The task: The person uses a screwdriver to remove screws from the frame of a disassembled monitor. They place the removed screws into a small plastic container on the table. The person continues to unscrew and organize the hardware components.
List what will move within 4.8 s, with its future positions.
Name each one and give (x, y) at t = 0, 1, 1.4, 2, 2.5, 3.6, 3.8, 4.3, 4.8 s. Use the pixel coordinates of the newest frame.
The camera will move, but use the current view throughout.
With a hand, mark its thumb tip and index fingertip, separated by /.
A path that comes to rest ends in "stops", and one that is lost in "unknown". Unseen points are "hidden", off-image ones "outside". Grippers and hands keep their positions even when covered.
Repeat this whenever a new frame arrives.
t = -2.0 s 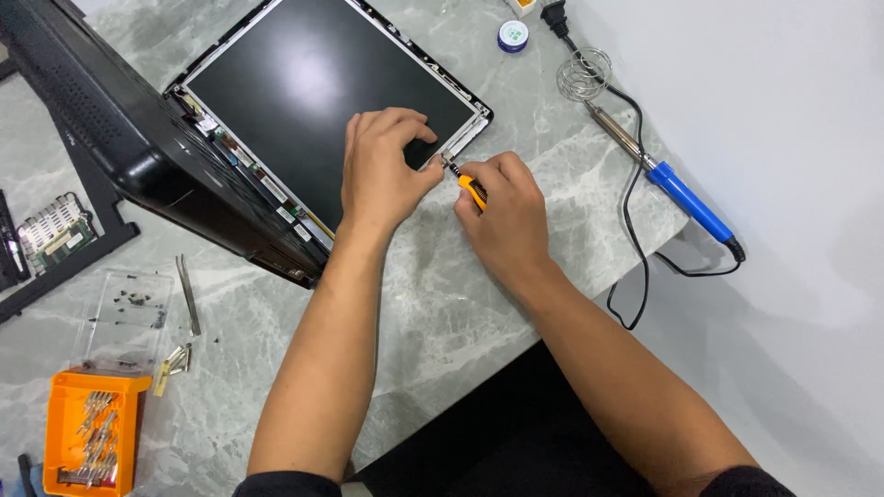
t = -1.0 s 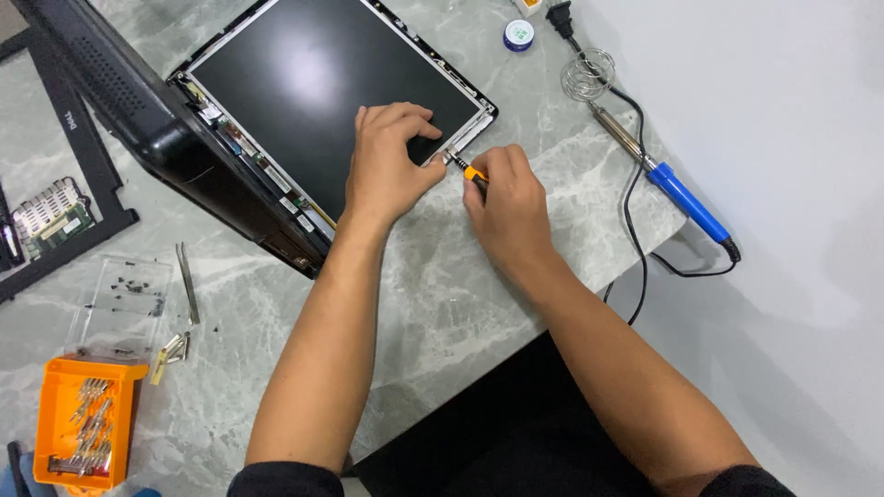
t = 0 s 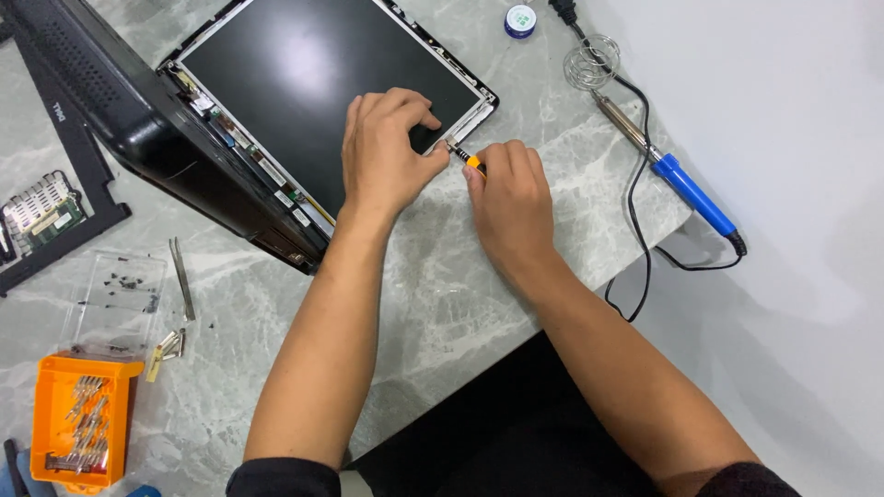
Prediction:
orange and black screwdriver: (475, 164) (476, 164) (473, 163) (474, 160) (471, 155) (465, 160) (460, 148) (461, 157) (462, 157)
left hand: (439, 146)/(436, 128) (438, 144)/(438, 132) (436, 143)/(438, 131) (436, 147)/(435, 131) (431, 143)/(433, 132) (414, 137)/(428, 132) stops
right hand: (471, 167)/(482, 161) (466, 167)/(484, 161) (456, 168)/(482, 157) (458, 159)/(484, 162) (456, 158)/(482, 162) (445, 156)/(465, 151) (449, 153)/(468, 157) (442, 156)/(464, 152) (437, 154)/(463, 154)

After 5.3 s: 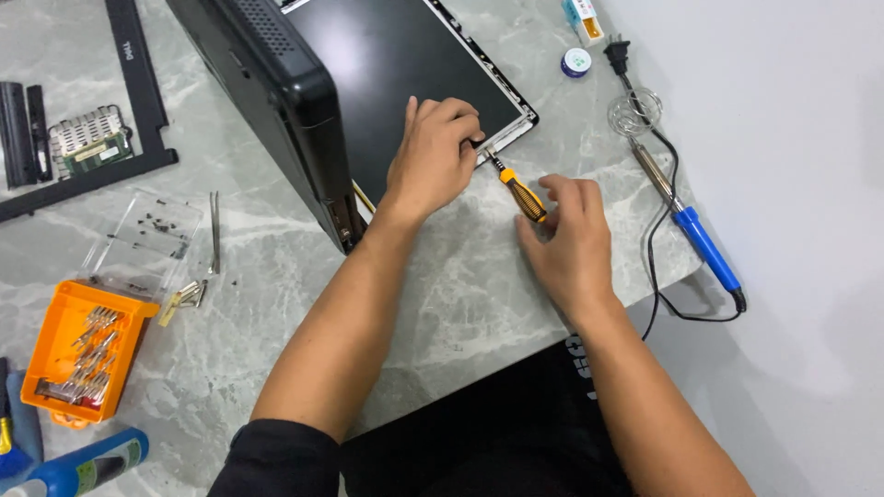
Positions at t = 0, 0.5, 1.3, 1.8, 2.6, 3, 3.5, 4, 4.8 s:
orange and black screwdriver: (515, 186) (519, 180) (517, 182) (519, 182) (517, 180) (560, 176) (540, 188) (445, 260) (327, 315)
left hand: (465, 146)/(477, 144) (467, 146)/(479, 144) (466, 145)/(478, 143) (467, 146)/(479, 142) (466, 147)/(478, 143) (464, 151)/(479, 138) (491, 143)/(497, 131) (387, 251)/(390, 234) (119, 351)/(153, 360)
right hand: (524, 223)/(545, 184) (537, 193)/(537, 186) (520, 200)/(535, 186) (520, 198)/(540, 191) (524, 192)/(535, 196) (582, 195)/(580, 179) (564, 204)/(549, 186) (476, 265)/(453, 259) (346, 325)/(334, 313)

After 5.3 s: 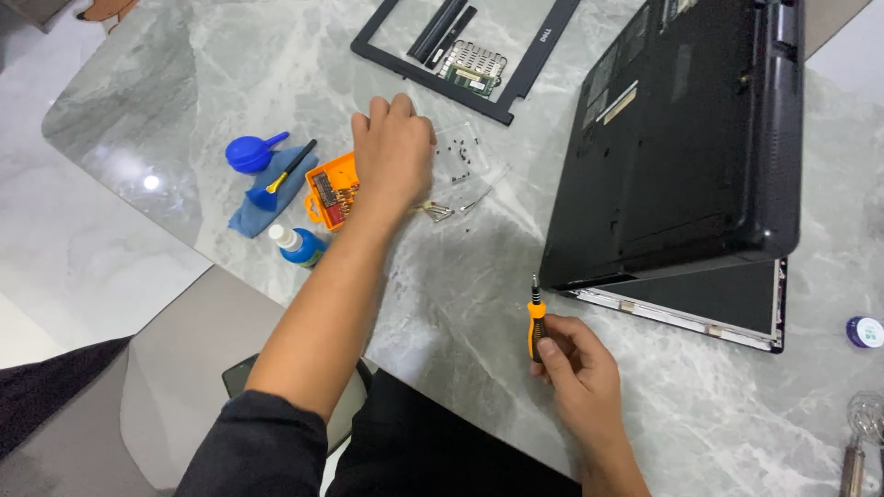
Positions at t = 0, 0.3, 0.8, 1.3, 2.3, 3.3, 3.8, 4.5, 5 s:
orange and black screwdriver: (536, 319) (537, 319) (541, 318) (542, 317) (548, 316) (559, 315) (560, 315) (573, 361) (631, 443)
left hand: (415, 150)/(427, 146) (423, 142)/(421, 144) (415, 144)/(426, 145) (445, 160)/(440, 170) (467, 148)/(471, 148) (445, 159)/(457, 143) (454, 160)/(456, 153) (502, 290)/(507, 281) (562, 363)/(563, 350)
right hand: (545, 341)/(536, 323) (545, 341)/(538, 324) (550, 340)/(544, 321) (551, 340)/(542, 322) (554, 339)/(550, 321) (566, 340)/(563, 323) (566, 340)/(562, 322) (575, 377)/(583, 359) (641, 454)/(662, 453)

